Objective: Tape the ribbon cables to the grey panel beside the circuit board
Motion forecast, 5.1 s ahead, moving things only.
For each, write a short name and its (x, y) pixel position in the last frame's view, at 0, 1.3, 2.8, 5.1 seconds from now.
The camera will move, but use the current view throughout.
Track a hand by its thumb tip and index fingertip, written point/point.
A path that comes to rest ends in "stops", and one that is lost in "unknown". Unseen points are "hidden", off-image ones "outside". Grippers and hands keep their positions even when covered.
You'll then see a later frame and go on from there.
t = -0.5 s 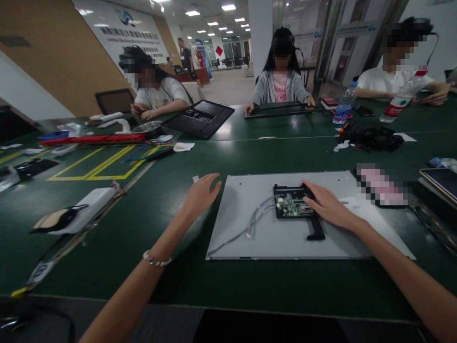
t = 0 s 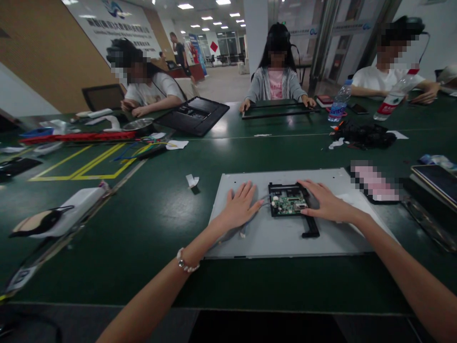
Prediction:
short white tape strip: (195, 182) (194, 183) hidden (288, 185)
left hand: (262, 201)/(257, 186) (183, 181)/(184, 180) (293, 186)/(292, 188) unknown
right hand: (303, 210)/(298, 181) (301, 214)/(295, 187) (302, 213)/(299, 181) (300, 199)/(294, 178)

